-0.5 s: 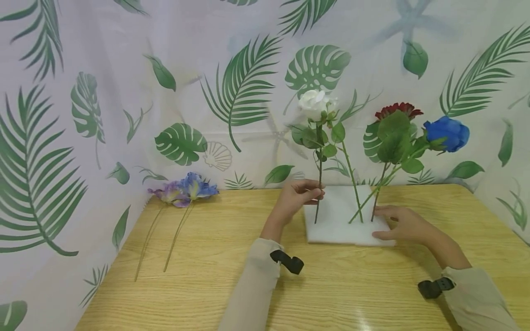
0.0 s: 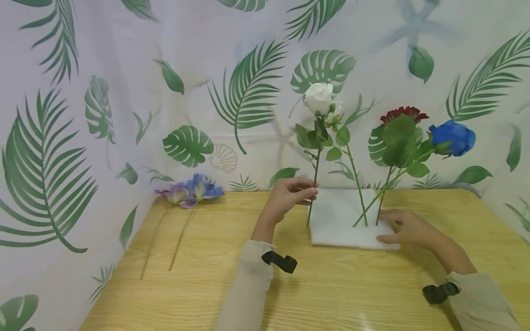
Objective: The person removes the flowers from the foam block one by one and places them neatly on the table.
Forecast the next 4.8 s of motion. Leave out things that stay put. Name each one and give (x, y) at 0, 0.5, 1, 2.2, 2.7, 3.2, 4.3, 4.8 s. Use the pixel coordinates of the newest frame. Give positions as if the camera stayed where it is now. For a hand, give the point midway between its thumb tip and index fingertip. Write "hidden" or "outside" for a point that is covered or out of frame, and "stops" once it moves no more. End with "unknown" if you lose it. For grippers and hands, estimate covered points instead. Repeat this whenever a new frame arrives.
small white rose with dark leaves: (319, 145) (305, 155) (274, 165) (218, 205) (216, 209) (217, 212) (220, 215) (219, 217)
left hand: (319, 187) (301, 196) (273, 199) (222, 224) (218, 228) stops

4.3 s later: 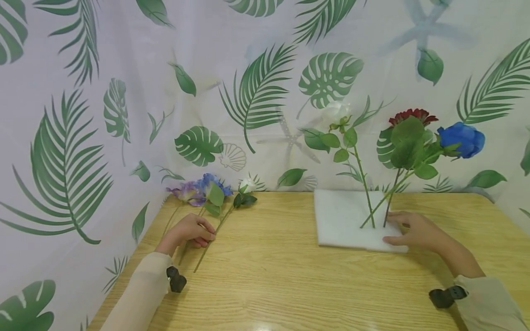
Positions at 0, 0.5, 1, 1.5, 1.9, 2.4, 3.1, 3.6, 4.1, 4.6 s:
blue rose: (420, 165) (420, 165) (420, 165) (420, 165) (420, 165) (420, 165) (420, 165) (419, 168) (411, 166) (399, 165)
left hand: (227, 230) (227, 230) (228, 230) (235, 218) (272, 202) (333, 189) (379, 197) (383, 198) (381, 199) (375, 200)

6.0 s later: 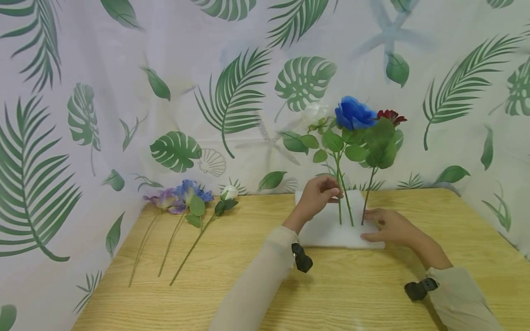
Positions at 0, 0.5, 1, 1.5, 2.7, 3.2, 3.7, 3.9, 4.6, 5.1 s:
blue rose: (340, 156) (337, 157) (323, 158) (289, 157) (242, 183) (238, 199) (234, 211) (231, 215) (224, 219) (219, 218)
left hand: (342, 188) (335, 190) (317, 192) (284, 193) (241, 209) (237, 219) (235, 228) (233, 230) (227, 233) (222, 234)

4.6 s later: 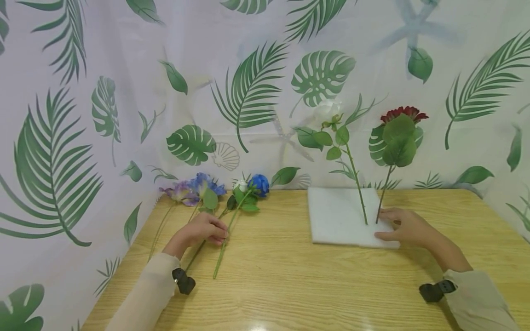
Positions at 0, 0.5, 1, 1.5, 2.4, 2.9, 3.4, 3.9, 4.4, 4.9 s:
left hand: (239, 227) (234, 228) (236, 228) (237, 228) (238, 229) (237, 217) (277, 191) (328, 182) (357, 192) (366, 200)

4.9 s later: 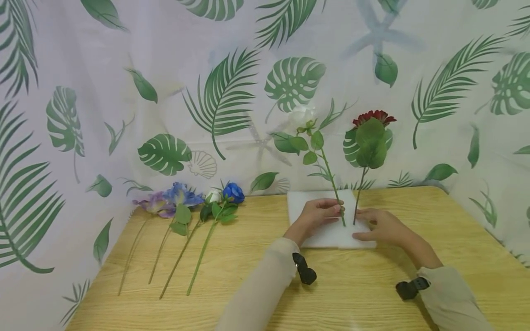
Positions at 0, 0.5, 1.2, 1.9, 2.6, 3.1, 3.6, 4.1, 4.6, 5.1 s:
large white rose with light green stem: (325, 158) (326, 158) (324, 152) (326, 150) (318, 156) (274, 162) (255, 181) (239, 196) (236, 210) (238, 221)
left hand: (343, 201) (345, 202) (339, 195) (326, 201) (296, 204) (257, 208) (241, 217) (233, 227) (235, 237) (239, 245)

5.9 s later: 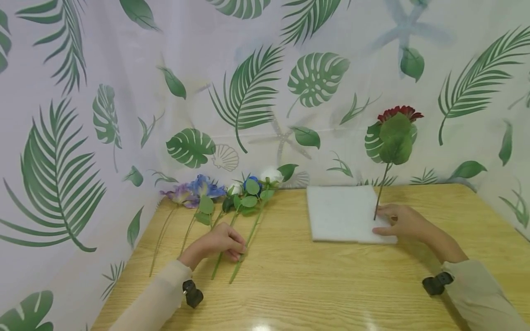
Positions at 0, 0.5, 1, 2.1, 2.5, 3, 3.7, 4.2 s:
left hand: (256, 242) (254, 243) (255, 243) (270, 221) (309, 200) (352, 190) (378, 188) (381, 190)

